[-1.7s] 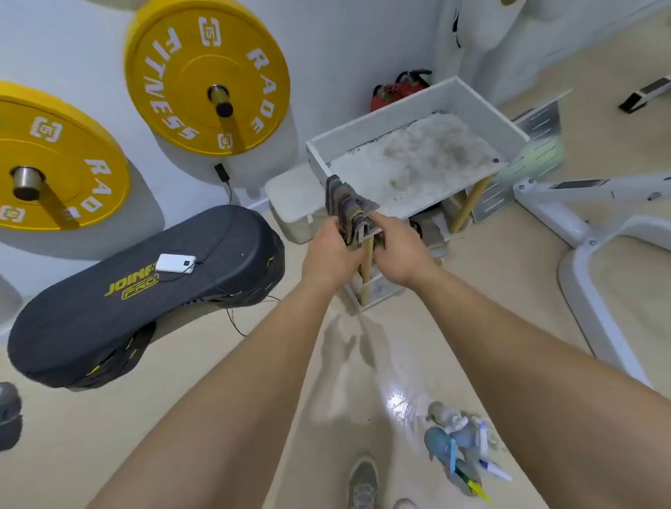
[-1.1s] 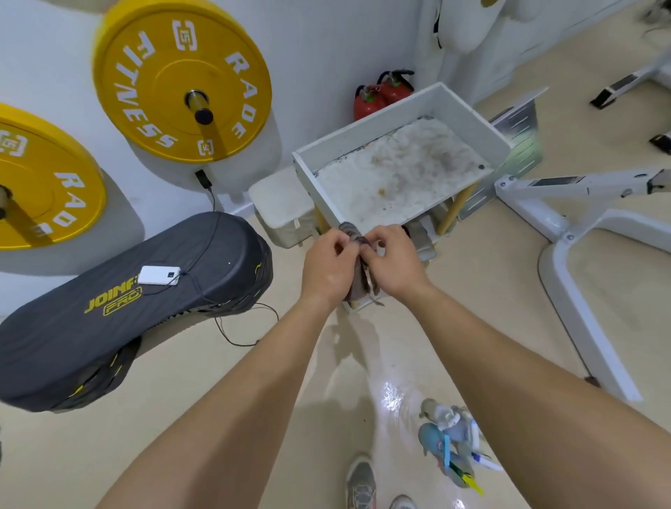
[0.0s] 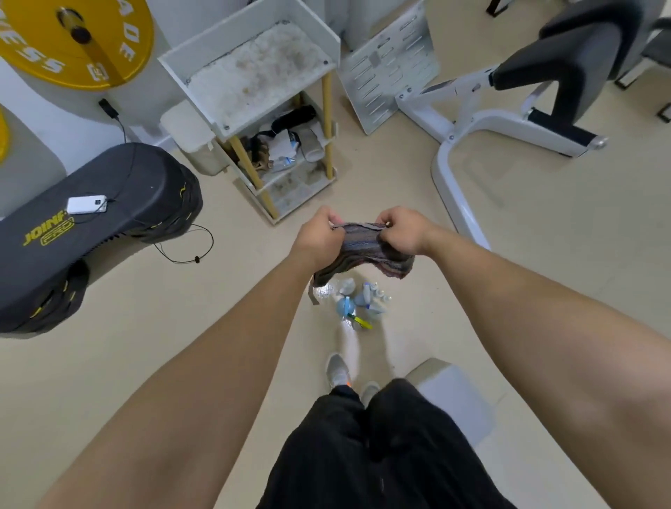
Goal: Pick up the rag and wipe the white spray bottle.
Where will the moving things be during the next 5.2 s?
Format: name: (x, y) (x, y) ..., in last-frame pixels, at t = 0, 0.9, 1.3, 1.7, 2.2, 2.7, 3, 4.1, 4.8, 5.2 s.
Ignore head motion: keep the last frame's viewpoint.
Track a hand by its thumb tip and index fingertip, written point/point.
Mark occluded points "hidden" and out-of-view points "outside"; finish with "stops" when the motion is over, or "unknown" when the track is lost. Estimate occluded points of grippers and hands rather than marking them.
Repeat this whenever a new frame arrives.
gray striped rag: (363, 248) (355, 225) (335, 240) (350, 263) (377, 284) (390, 286) (391, 274) (374, 263) (361, 263) (361, 249)
white spray bottle with teal label: (347, 287) (347, 287) (347, 287) (347, 287) (347, 287) (347, 287) (347, 287) (346, 272) (355, 261) (348, 259)
left hand: (339, 227)/(340, 225) (334, 214)/(337, 214) (321, 221)/(323, 234) (337, 257)/(337, 259) (368, 275)/(363, 275) (375, 274)/(384, 278) (378, 279)/(381, 275) (347, 268)/(345, 268) (351, 260)/(346, 257) (341, 254)/(335, 254)
right hand: (384, 235)/(376, 237) (359, 215)/(362, 220) (334, 227)/(336, 228) (348, 250)/(353, 254) (379, 263)/(383, 266) (397, 291)/(390, 285) (390, 265)/(388, 266) (377, 253)/(375, 258) (361, 262)/(348, 262) (361, 240)/(354, 239)

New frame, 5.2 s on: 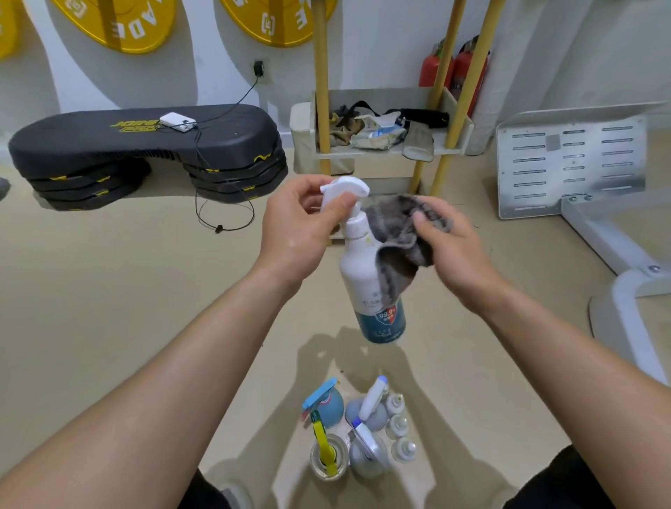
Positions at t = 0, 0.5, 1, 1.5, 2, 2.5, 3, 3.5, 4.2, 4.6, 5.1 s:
gray striped rag: (402, 237) (413, 227) (355, 217) (358, 222) (364, 240) (391, 245) (377, 273) (356, 256) (396, 231) (357, 214) (362, 197)
white spray bottle with teal label: (368, 273) (346, 241) (331, 228) (332, 240) (346, 256) (360, 254) (364, 224) (326, 213) (309, 226) (322, 224) (343, 242)
left hand: (349, 198)/(338, 188) (308, 180)/(299, 171) (311, 186)/(304, 184) (305, 183)/(297, 185) (311, 182)/(307, 185) (322, 169)/(322, 178) (371, 230)/(345, 202) (292, 191)/(321, 197) (280, 180)/(330, 194) (301, 186)/(351, 199) (327, 192)/(361, 208)
right hand: (412, 212)/(398, 202) (433, 202)/(419, 196) (353, 274)/(347, 231) (352, 268)/(350, 229) (354, 249)/(348, 237) (342, 270)/(362, 230) (387, 213)/(382, 199) (351, 253)/(354, 196) (418, 198)/(399, 208) (346, 230)/(343, 190) (348, 226)/(355, 181)

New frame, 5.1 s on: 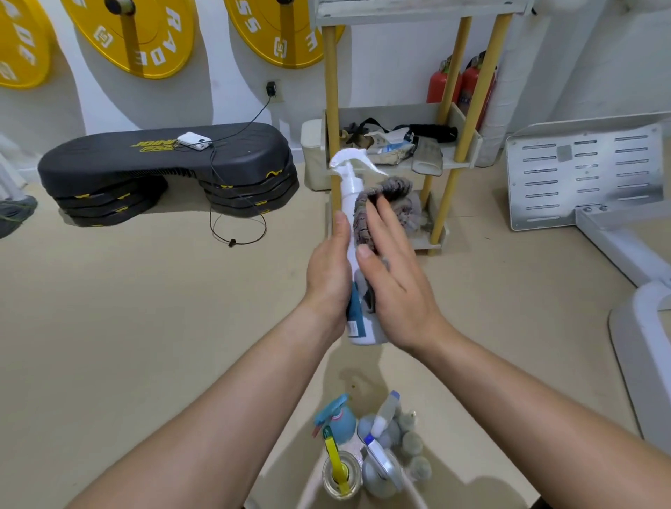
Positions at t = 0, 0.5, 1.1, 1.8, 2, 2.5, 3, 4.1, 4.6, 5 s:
gray striped rag: (373, 215) (394, 261) (364, 241) (359, 242) (363, 237) (377, 241) (370, 246) (355, 230) (399, 210) (399, 243)
white spray bottle with teal label: (354, 257) (368, 261) (337, 248) (327, 236) (334, 239) (364, 262) (340, 235) (327, 243) (365, 280) (356, 280)
left hand: (339, 210)/(372, 224) (347, 217)/(376, 238) (315, 202)/(346, 231) (313, 193)/(325, 224) (328, 188)/(334, 223) (351, 221)/(384, 228) (320, 189)/(343, 221) (333, 208)/(350, 228) (381, 250)/(375, 267) (376, 256)/(368, 268)
right hand: (360, 244)/(366, 199) (386, 235)/(389, 215) (353, 266)/(364, 220) (337, 284)/(347, 226) (351, 271)/(359, 221) (376, 223)/(364, 197) (361, 254)/(363, 209) (334, 266)/(345, 218) (409, 181)/(418, 151) (395, 198)/(387, 198)

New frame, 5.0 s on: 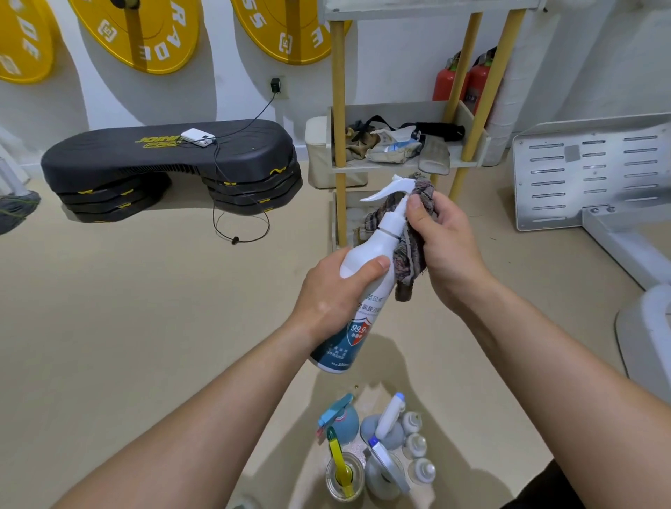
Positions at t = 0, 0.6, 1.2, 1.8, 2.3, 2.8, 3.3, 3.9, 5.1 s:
gray striped rag: (409, 244) (398, 257) (404, 265) (417, 269) (417, 266) (360, 309) (353, 237) (359, 298) (353, 330)
white spray bottle with teal label: (365, 281) (363, 277) (368, 273) (380, 278) (380, 298) (313, 243) (337, 264) (301, 236) (328, 243)
left hand: (386, 257)/(376, 269) (382, 242)/(373, 262) (398, 254)/(364, 265) (411, 269)/(368, 269) (391, 254)/(401, 287) (294, 201)/(321, 225) (342, 210)/(358, 224) (276, 197)/(287, 207) (318, 209)/(313, 212)
right hand: (405, 198)/(396, 197) (405, 215)/(375, 227) (392, 240)/(382, 220) (407, 235)/(395, 226) (405, 226)/(390, 221) (351, 271)/(332, 274) (352, 247)/(353, 206) (370, 250)/(347, 263) (368, 292)/(351, 294)

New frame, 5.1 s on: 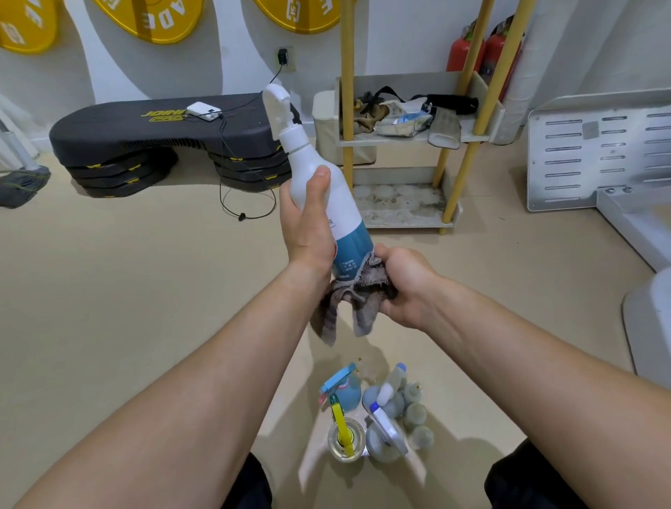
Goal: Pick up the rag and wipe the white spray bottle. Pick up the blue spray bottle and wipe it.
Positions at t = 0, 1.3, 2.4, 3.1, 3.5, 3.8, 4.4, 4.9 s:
gray striped rag: (356, 296) (371, 330) (333, 318) (360, 317) (390, 328) (398, 317) (419, 247) (421, 320)
white spray bottle with teal label: (333, 205) (295, 246) (281, 317) (292, 341) stops
blue spray bottle with pink trim: (345, 389) (345, 389) (345, 389) (345, 389) (343, 383) (343, 343) (357, 281) (375, 252)
left hand: (324, 172)/(319, 178) (288, 201)/(289, 209) (303, 326)/(277, 321) (338, 362)/(326, 368) (337, 369)/(330, 370) (327, 327)/(327, 326) (315, 239)/(325, 235) (320, 216)/(332, 196)
right hand: (372, 260)/(355, 261) (366, 278)/(361, 300) (340, 295)/(334, 309) (375, 289)/(366, 301) (404, 300)/(395, 313) (414, 289)/(405, 302) (434, 204)/(418, 229) (415, 254)/(397, 283)

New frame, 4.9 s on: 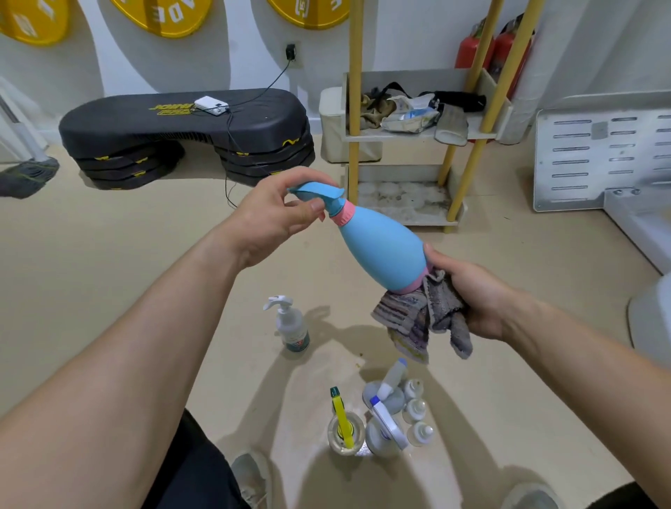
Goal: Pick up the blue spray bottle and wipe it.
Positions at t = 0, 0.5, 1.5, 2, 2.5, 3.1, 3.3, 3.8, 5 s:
gray striped rag: (424, 313) (365, 310) (368, 222) (370, 223) (385, 268) (407, 264) (396, 277) (382, 248) (371, 282)
blue spray bottle with pink trim: (380, 245) (352, 221) (346, 224) (344, 218) (354, 227) (367, 237) (357, 228) (360, 236) (339, 218)
left hand: (325, 206)/(338, 186) (329, 182)/(336, 176) (344, 198)/(352, 208) (337, 200)/(342, 204) (339, 190)/(340, 189) (382, 199)/(364, 196) (366, 184)/(355, 192) (378, 171)/(378, 198) (334, 157)/(347, 176)
right hand: (419, 246)/(401, 276) (359, 277)/(371, 266) (356, 270)/(343, 230) (354, 267)/(342, 230) (382, 226)/(384, 195) (391, 204)/(371, 198) (388, 216)/(365, 216) (374, 203)/(369, 170) (377, 217)/(367, 193)

